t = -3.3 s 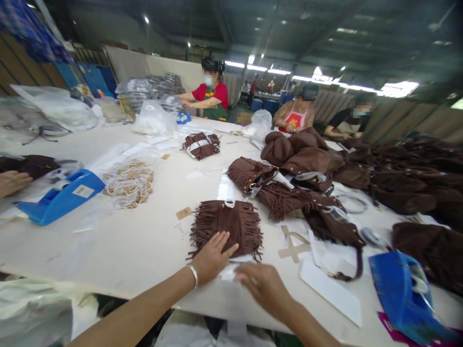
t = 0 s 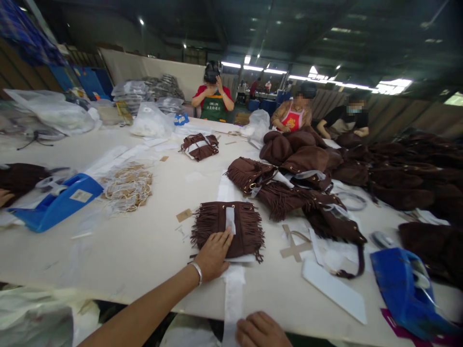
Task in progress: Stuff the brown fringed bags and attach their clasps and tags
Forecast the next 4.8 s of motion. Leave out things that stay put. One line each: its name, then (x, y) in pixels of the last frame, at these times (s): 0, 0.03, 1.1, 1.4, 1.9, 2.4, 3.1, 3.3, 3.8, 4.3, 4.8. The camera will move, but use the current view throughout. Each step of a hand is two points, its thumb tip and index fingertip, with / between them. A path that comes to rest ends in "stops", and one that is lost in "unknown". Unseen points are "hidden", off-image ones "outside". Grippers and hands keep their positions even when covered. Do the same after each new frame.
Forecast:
white tissue paper strip: (233, 294) (233, 294) (233, 231) stops
left hand: (227, 262)/(234, 235) (228, 262)/(234, 235) (235, 251)/(235, 238) (233, 249)/(235, 236) (233, 250)/(233, 234) (231, 245)/(231, 231) (229, 235)/(232, 219) stops

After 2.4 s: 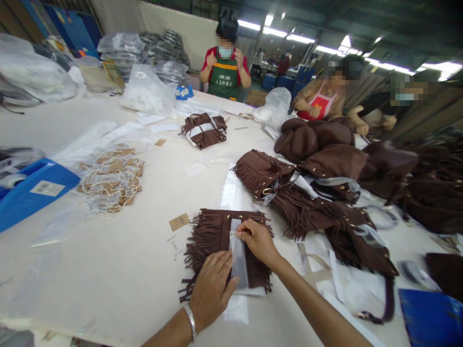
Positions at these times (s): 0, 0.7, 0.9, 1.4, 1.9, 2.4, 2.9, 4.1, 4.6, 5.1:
white tissue paper strip: (239, 261) (241, 260) (240, 260) (240, 252) (240, 253) (241, 253) (241, 253) (243, 255) (239, 253) (236, 251)
left hand: (236, 279)/(237, 258) (234, 261)/(240, 239) (231, 259)/(238, 238) (228, 256)/(236, 237) (229, 256)/(236, 237) (230, 256)/(237, 238) (231, 256)/(239, 237) (234, 257)/(239, 236) (234, 259)/(238, 238) (233, 260)/(235, 248)
right hand: (239, 233)/(240, 235) (240, 230)/(240, 231) (243, 231)/(239, 230) (249, 198)/(246, 193) (244, 196)/(243, 196) (240, 193)/(242, 183) (241, 187)/(242, 190) (239, 187)/(239, 191) (239, 219)/(235, 220) (235, 241)/(234, 240)

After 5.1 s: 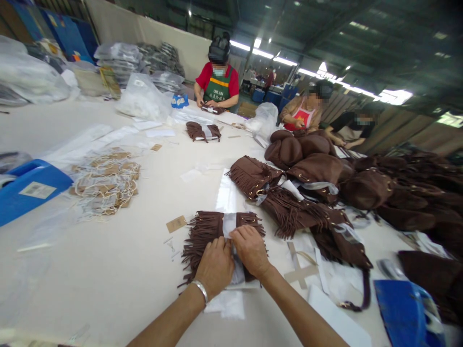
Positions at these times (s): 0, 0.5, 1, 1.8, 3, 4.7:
left hand: (230, 257)/(232, 246) (231, 255)/(231, 248) (231, 255)/(230, 249) (231, 253)/(230, 237) (232, 253)/(235, 238) unknown
right hand: (232, 239)/(230, 238) (232, 242)/(230, 240) (234, 243)/(230, 241) (234, 251)/(230, 247) (234, 255)/(232, 253) outside

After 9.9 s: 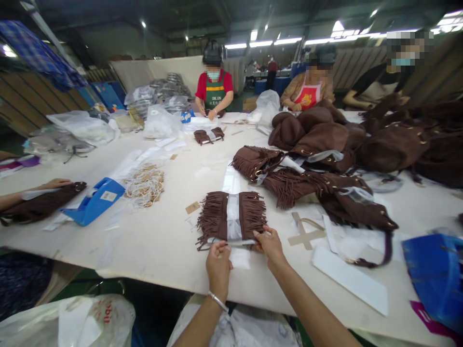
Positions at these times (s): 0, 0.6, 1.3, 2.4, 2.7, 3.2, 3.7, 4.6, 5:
brown fringed bag: (232, 217) (231, 215) (230, 216) (229, 217) (228, 216) (229, 217) (229, 214) (195, 188) (188, 180)
white tissue paper strip: (233, 217) (232, 215) (231, 216) (231, 213) (232, 212) (233, 212) (231, 213) (191, 189) (183, 178)
left hand: (230, 247)/(227, 244) (231, 242)/(229, 244) (223, 243)/(226, 245) (228, 221)/(226, 206) (230, 222)/(227, 207) (232, 221)/(229, 206) (219, 213)/(216, 209) (170, 200)/(178, 196) unknown
right hand: (254, 230)/(263, 228) (252, 228)/(262, 226) (252, 230)/(260, 227) (233, 192)/(233, 191) (231, 192)/(231, 195) (232, 193)/(231, 196) (232, 202)/(236, 199) (202, 167)/(201, 173) (195, 165)/(193, 168)

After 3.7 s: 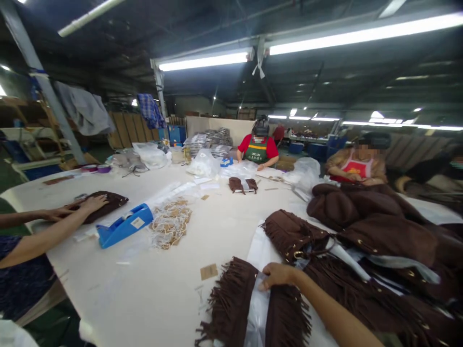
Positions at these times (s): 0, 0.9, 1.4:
brown fringed bag: (255, 310) (225, 259) (216, 238)
white tissue paper strip: (258, 310) (220, 258) (212, 233)
left hand: (245, 309)/(240, 297) (194, 266)/(202, 259) unknown
right hand: (263, 293)/(266, 286) (240, 235)/(234, 239) (228, 223)/(224, 224)

